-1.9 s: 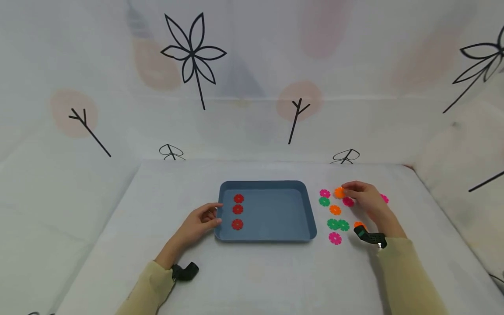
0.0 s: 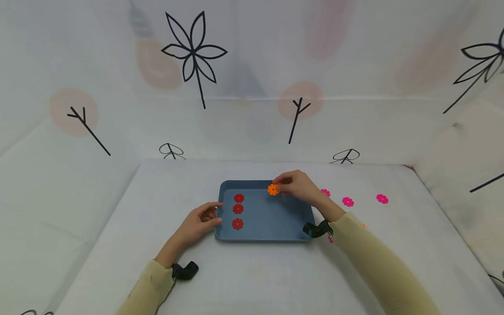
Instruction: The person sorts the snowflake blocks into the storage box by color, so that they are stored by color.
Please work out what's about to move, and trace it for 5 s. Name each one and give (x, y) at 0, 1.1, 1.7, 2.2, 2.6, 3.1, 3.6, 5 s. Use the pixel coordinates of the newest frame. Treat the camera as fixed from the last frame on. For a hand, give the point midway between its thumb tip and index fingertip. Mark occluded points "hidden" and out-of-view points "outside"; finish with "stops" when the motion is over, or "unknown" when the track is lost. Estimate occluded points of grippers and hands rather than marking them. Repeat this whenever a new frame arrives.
orange snowflake block: (273, 189) (254, 197) stops
right hand: (282, 187) (263, 195) (263, 195) (262, 199) (262, 197) (269, 188) (310, 177) (342, 208)

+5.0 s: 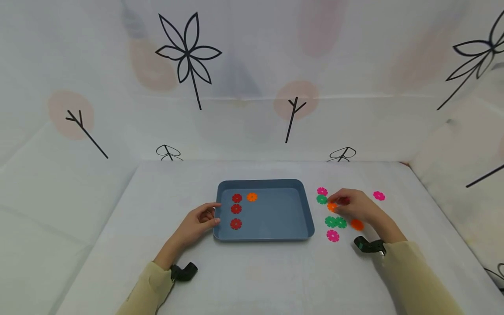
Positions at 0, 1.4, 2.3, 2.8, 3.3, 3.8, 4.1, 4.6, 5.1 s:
orange snowflake block: (332, 207) (332, 203) (311, 186) (287, 189) (269, 198) (258, 204) (254, 207) stops
right hand: (339, 206) (340, 204) (320, 186) (295, 190) (276, 199) (266, 205) (261, 207) stops

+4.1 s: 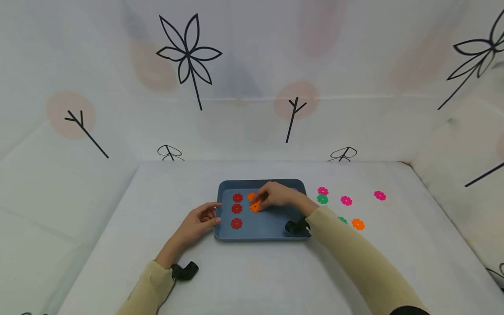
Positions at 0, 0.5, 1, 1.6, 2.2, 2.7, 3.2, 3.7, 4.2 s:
right hand: (262, 207) (260, 208) (260, 209) (266, 205) (291, 190) (330, 191) (365, 216) (369, 223) (367, 225)

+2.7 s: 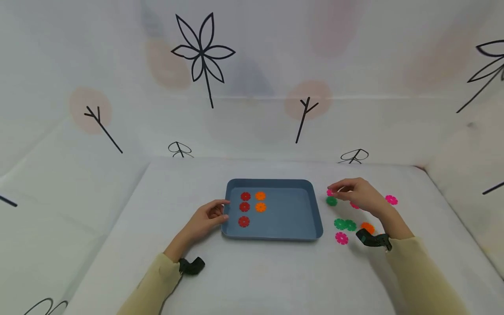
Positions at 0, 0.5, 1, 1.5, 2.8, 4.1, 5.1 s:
orange snowflake block: (367, 228) (367, 228) (367, 228) (368, 227) (373, 224) (343, 202) (309, 202)
right hand: (339, 193) (375, 219) (379, 227) (377, 229) (381, 222) (353, 202) (317, 202)

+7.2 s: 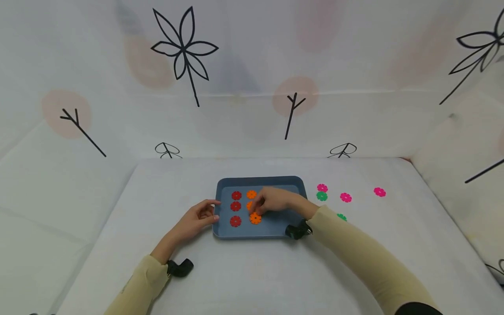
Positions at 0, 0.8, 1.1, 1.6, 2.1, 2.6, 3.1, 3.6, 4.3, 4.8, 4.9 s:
right hand: (261, 215) (260, 215) (260, 214) (266, 203) (295, 184) (326, 190) (330, 197) stops

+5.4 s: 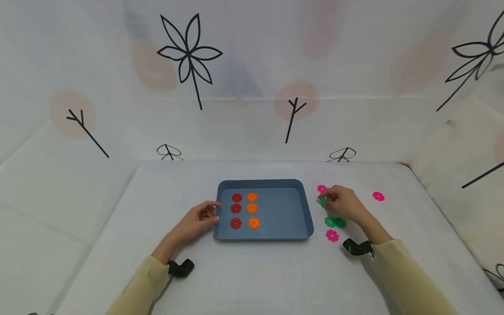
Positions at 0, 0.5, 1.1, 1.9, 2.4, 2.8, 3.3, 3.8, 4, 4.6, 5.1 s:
green snowflake block: (323, 200) (322, 199) (307, 190) (283, 188) (268, 191) (264, 196) stops
right hand: (329, 202) (330, 200) (316, 190) (292, 187) (278, 190) (275, 195) (275, 196) (274, 198) (274, 198) (274, 196) (280, 191)

